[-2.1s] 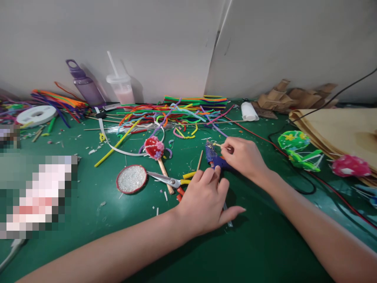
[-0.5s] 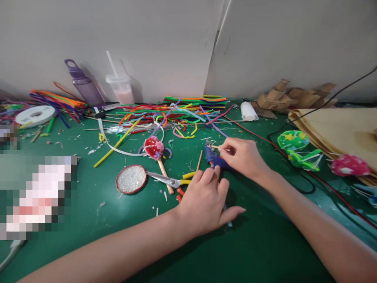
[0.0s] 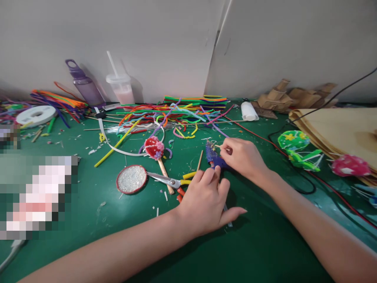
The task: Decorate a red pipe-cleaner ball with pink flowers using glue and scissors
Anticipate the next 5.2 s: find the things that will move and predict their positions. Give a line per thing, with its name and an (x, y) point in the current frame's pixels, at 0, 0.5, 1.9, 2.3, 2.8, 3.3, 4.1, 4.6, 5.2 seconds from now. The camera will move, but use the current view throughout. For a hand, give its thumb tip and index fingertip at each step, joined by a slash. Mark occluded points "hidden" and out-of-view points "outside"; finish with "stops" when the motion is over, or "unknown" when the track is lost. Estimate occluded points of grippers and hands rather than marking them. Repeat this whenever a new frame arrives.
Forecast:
short thin wooden stick: (219, 146) (220, 145) (227, 144) (224, 148) (220, 153) (186, 182) (187, 182) (190, 178) (186, 178)
left hand: (247, 214)/(222, 187) (247, 214)/(222, 187) (247, 212)/(223, 187) (183, 157)/(180, 152) (157, 152)/(163, 151) (178, 191)/(182, 181) (178, 179)/(184, 182) (172, 172)/(178, 172) (177, 176)/(179, 182)
right hand: (225, 149)/(227, 155) (225, 148)/(226, 154) (232, 143)/(232, 146) (232, 146)/(236, 155) (221, 151)/(233, 165) (188, 179)/(205, 193) (188, 177)/(204, 190) (191, 175)/(205, 188) (189, 177)/(201, 190)

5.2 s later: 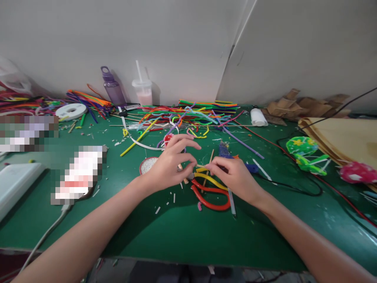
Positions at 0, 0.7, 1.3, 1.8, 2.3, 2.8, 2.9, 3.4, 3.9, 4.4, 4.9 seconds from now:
red pipe-cleaner ball with pink flowers: (168, 139) (168, 139) (168, 139) (168, 139) (171, 143) (192, 157) (196, 159) (195, 166) (198, 168) (203, 169) (205, 165)
left hand: (195, 163)/(196, 168) (193, 159)/(194, 163) (197, 162)/(187, 169) (166, 137)/(171, 133) (170, 140)/(168, 135) (188, 154)/(191, 144) (189, 152)/(192, 144) (191, 152)/(197, 151) (192, 154)/(198, 150) (194, 161)/(200, 153) (195, 160)/(200, 149)
right hand: (205, 165)/(214, 177) (205, 165)/(213, 176) (207, 165)/(213, 176) (204, 169)/(206, 169) (209, 164)/(207, 162) (208, 161)/(200, 154) (209, 160)/(201, 154) (209, 170)/(208, 168) (213, 165)/(209, 164) (214, 161)/(209, 162) (213, 160)/(213, 162)

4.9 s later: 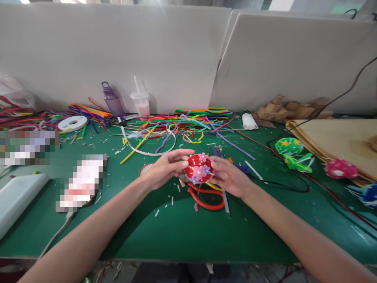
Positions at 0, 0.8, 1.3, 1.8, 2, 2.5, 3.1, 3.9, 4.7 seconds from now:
left hand: (189, 164)/(193, 154) (191, 171)/(194, 164) (189, 165)/(193, 159) (189, 165)/(193, 159) (190, 166)/(194, 158) (191, 166)/(194, 159) (192, 165)/(194, 155) (192, 162)/(193, 159) (193, 167)/(193, 165)
right hand: (206, 164)/(207, 166) (211, 161)/(203, 156) (210, 161)/(206, 150) (210, 160)/(207, 150) (210, 160)/(206, 150) (209, 161)/(205, 151) (208, 161)/(205, 152) (205, 165)/(203, 154) (208, 160)/(201, 160)

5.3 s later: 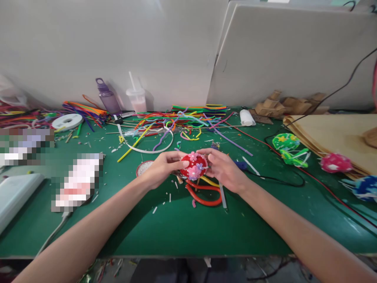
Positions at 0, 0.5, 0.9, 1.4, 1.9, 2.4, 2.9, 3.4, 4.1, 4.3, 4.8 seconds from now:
red pipe-cleaner ball with pink flowers: (194, 166) (193, 160) (193, 160) (183, 144) (193, 154) (193, 154) (192, 156) (192, 156) (194, 157) stops
left hand: (190, 163)/(190, 162) (187, 158)/(189, 157) (187, 160)/(189, 159) (178, 151)/(179, 143) (188, 161)/(185, 155) (188, 159)/(190, 155) (188, 161)/(190, 159) (188, 160)/(191, 160) (193, 165)/(195, 162) (192, 163)/(193, 162) (189, 158)/(190, 157)
right hand: (206, 157)/(199, 154) (203, 164)/(200, 146) (200, 168)/(198, 144) (215, 147)/(212, 145) (199, 165)/(197, 162) (201, 162)/(202, 166) (198, 170)/(195, 161) (198, 168)/(197, 161) (197, 168)/(197, 161) (198, 166)/(200, 161) (198, 169)/(200, 163)

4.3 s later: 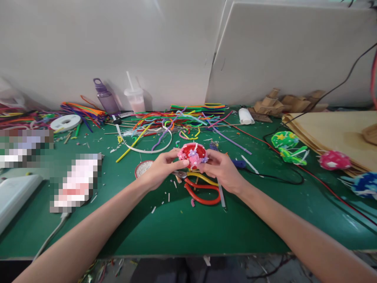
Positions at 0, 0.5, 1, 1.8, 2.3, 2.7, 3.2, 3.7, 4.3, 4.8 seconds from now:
red pipe-cleaner ball with pink flowers: (193, 156) (194, 156) (193, 157) (193, 162) (197, 155) (197, 151) (187, 166) (188, 169) (178, 158) (165, 151)
left hand: (190, 162)/(191, 161) (186, 158)/(188, 156) (185, 165)/(190, 164) (187, 169)/(196, 170) (184, 160)/(191, 151) (188, 160)/(183, 156) (192, 168)/(194, 165) (191, 167)/(193, 168) (179, 154)/(182, 152) (168, 146)/(168, 146)
right hand: (196, 166)/(197, 161) (196, 169)/(198, 162) (208, 153)/(206, 140) (202, 160)/(198, 160) (207, 157)/(204, 158) (209, 157)/(206, 158) (198, 169)/(192, 170) (197, 169)/(193, 169) (216, 149)/(213, 145) (226, 142)/(223, 143)

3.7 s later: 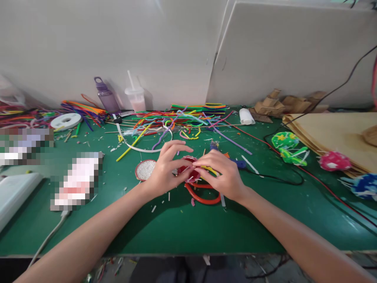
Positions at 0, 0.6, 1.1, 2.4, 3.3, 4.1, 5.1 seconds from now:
red pipe-cleaner ball with pink flowers: (188, 169) (179, 158) (166, 150) (171, 161) stops
left hand: (192, 167)/(194, 168) (180, 153)/(183, 152) (169, 145)/(169, 146) (175, 158)/(175, 159) stops
right hand: (198, 168)/(193, 168) (217, 149)/(214, 145) (227, 142)/(224, 143) (230, 159)/(216, 167) (225, 162)/(218, 166) (224, 163)/(215, 168) (224, 163)/(214, 168)

